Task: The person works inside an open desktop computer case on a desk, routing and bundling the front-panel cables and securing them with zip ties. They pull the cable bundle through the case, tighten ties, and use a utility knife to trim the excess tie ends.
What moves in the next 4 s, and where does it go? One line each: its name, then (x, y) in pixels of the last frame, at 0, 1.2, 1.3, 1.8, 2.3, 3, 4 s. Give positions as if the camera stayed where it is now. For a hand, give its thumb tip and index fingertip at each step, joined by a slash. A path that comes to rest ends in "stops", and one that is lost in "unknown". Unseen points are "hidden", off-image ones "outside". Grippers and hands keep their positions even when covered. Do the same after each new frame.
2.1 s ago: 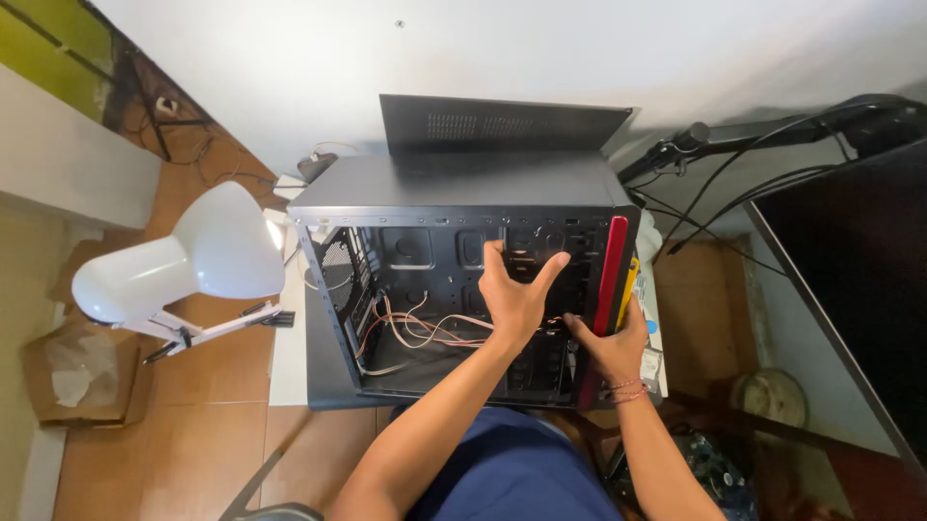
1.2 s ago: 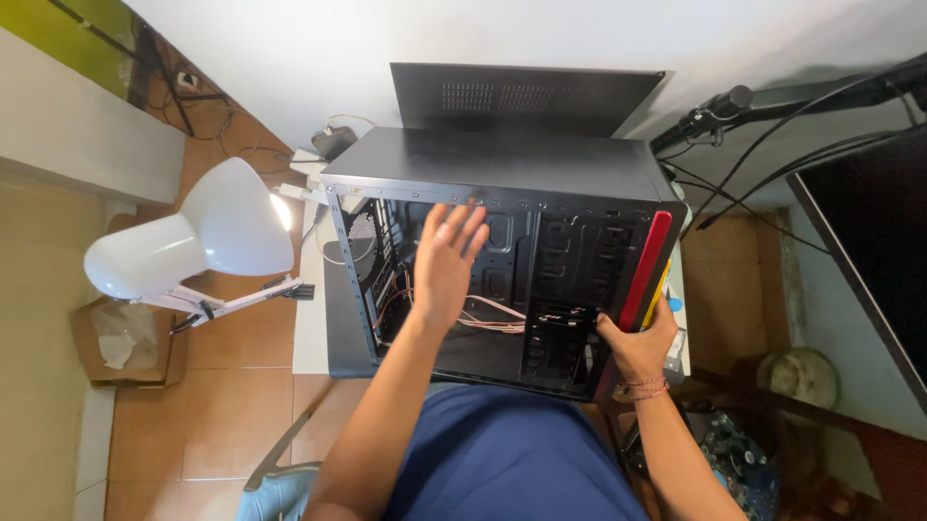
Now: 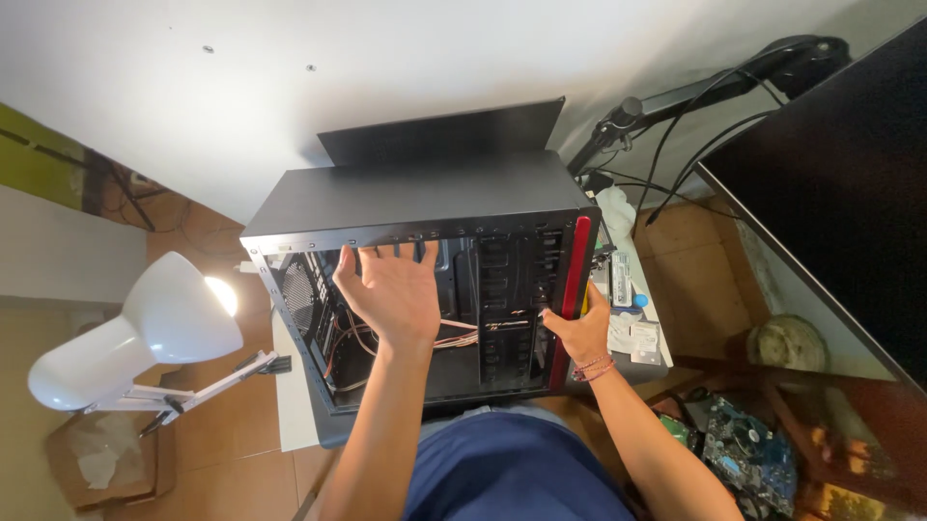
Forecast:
black computer case with red trim: (427, 282) (427, 250) stops
yellow utility knife: (587, 300) (580, 254) (584, 251) (601, 310) (568, 344) stops
bundle of pink and white cables: (449, 333) (449, 333) (449, 333) (449, 333) (449, 333) (569, 226) (650, 214)
thin red-handled tool: hidden (581, 327) (581, 327) (581, 327) (581, 327) (581, 327) (590, 303)
left hand: (346, 249)/(371, 226) (364, 232)/(378, 216) (372, 230)/(380, 226) (444, 317)/(449, 312) (464, 320)/(450, 297) (438, 322)/(434, 316) (456, 324)/(449, 326)
right hand: (545, 310)/(557, 286) (533, 278)/(554, 253) (534, 280)/(562, 261) (600, 317)/(587, 326) (568, 349)/(573, 343) (578, 335)/(588, 323) (575, 309)/(587, 300)

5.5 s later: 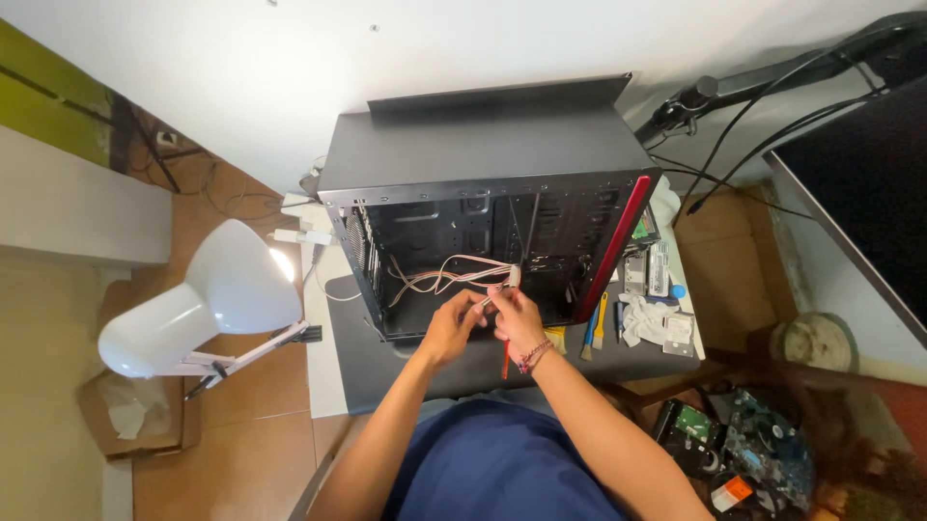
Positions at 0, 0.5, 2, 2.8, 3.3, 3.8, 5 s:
left hand: (480, 306)/(485, 305) (471, 286)/(474, 296) (479, 278)/(481, 288) (476, 277)/(477, 285) (477, 283)/(477, 292) stops

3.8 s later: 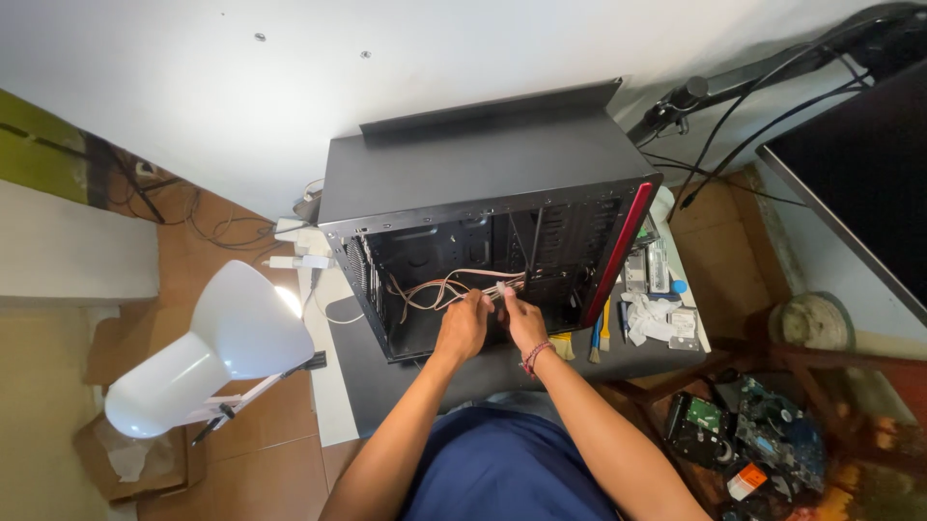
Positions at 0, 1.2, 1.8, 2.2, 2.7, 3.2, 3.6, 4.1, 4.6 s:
right hand: (504, 289)/(498, 318) (503, 292)/(502, 323) (505, 289)/(499, 319) (496, 296)/(494, 322) (497, 294)/(498, 324) (499, 297)/(501, 325) (500, 296)/(503, 323) (499, 292)/(502, 324) (484, 302)/(484, 315)

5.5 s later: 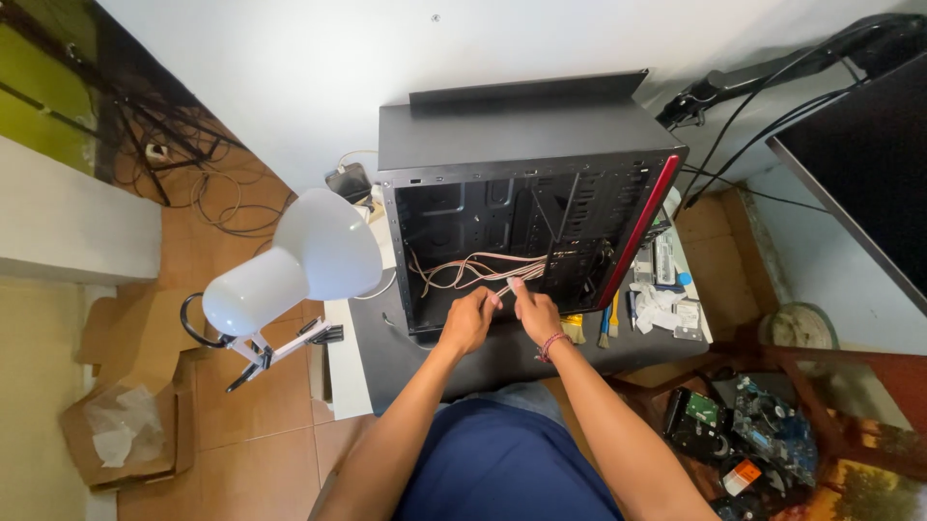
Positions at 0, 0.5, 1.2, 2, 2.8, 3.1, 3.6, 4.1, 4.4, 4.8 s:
left hand: (492, 298)/(495, 303) (492, 281)/(493, 291) (501, 264)/(501, 275) stops
right hand: (514, 283)/(518, 321) (514, 272)/(518, 310) (521, 259)/(522, 300) (518, 260)/(513, 293) (518, 259)/(512, 295) (518, 261)/(511, 294) (530, 262)/(515, 296) (522, 260)/(512, 294) stops

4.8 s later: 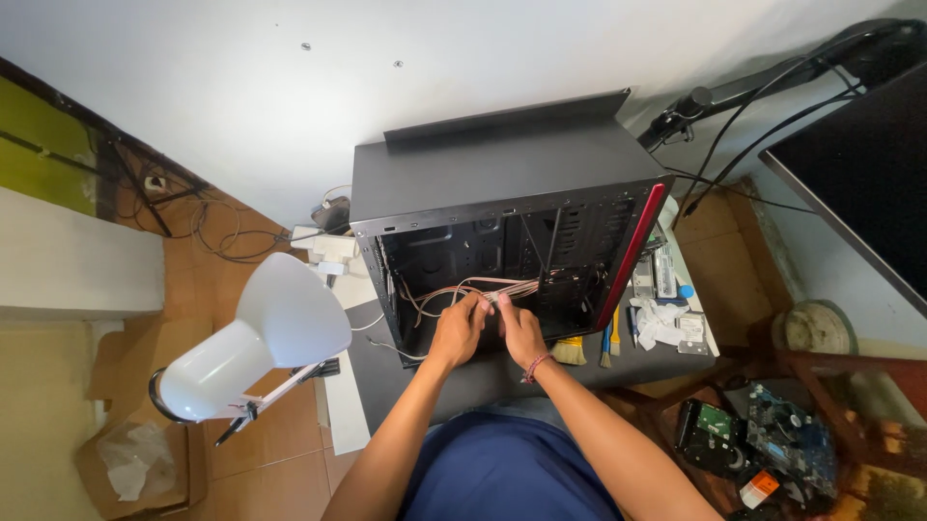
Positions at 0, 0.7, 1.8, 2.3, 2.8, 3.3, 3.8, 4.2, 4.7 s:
bundle of pink and white cables: (475, 292) (471, 297) (469, 307) (478, 319) (467, 308) (469, 312) (465, 307) (464, 310) (457, 312)
left hand: (486, 302)/(487, 311) (480, 316)/(481, 320) (460, 350)/(462, 355) (471, 352)/(472, 357) (462, 345)/(464, 349) (460, 343)/(464, 350) (459, 337)/(459, 343) (464, 339)/(464, 344) (465, 348)/(465, 354)
right hand: (506, 295)/(503, 331) (498, 298)/(491, 322) (487, 325)/(484, 343) (488, 336)/(481, 357) (485, 321)/(492, 358) (485, 321)/(491, 354) (479, 326)/(475, 352) (479, 322)/(484, 357) (486, 324)/(488, 362)

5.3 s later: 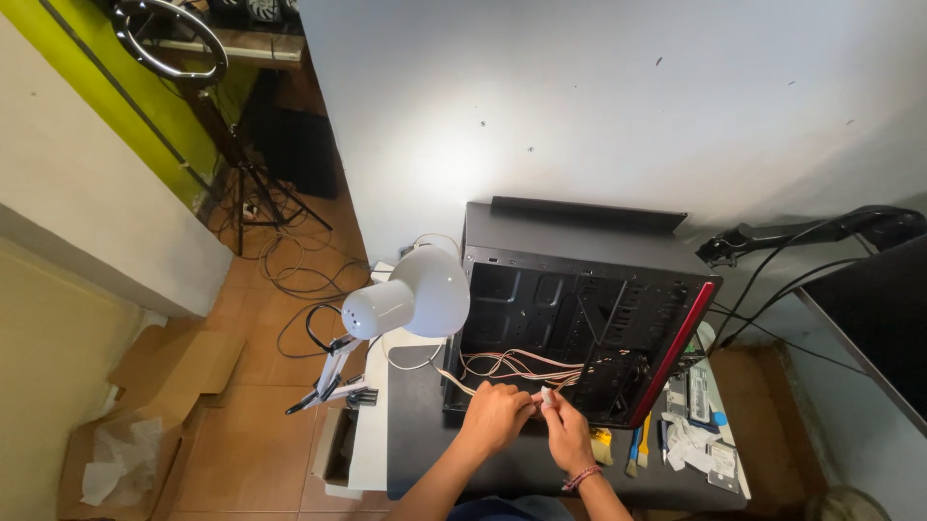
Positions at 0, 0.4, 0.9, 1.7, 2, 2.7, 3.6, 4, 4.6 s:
bundle of pink and white cables: (519, 370) (519, 366) (545, 365) (582, 367) (599, 364) (593, 357) (548, 344) (543, 342) (537, 349)
left hand: (534, 409)/(523, 411) (542, 395)/(522, 397) (572, 376)/(578, 372) (615, 407)/(619, 406) (695, 386)/(684, 349) (653, 364)/(650, 358) (589, 344)/(585, 343) (576, 346)/(575, 345) (585, 354)/(580, 358)
right hand: (544, 396)/(536, 396) (553, 410)/(552, 408) (614, 390)/(604, 390) (650, 378)/(633, 371) (642, 401)/(626, 394) (660, 353)/(661, 381) (596, 337)/(597, 358) (584, 342)/(598, 366) (592, 341)/(590, 367)

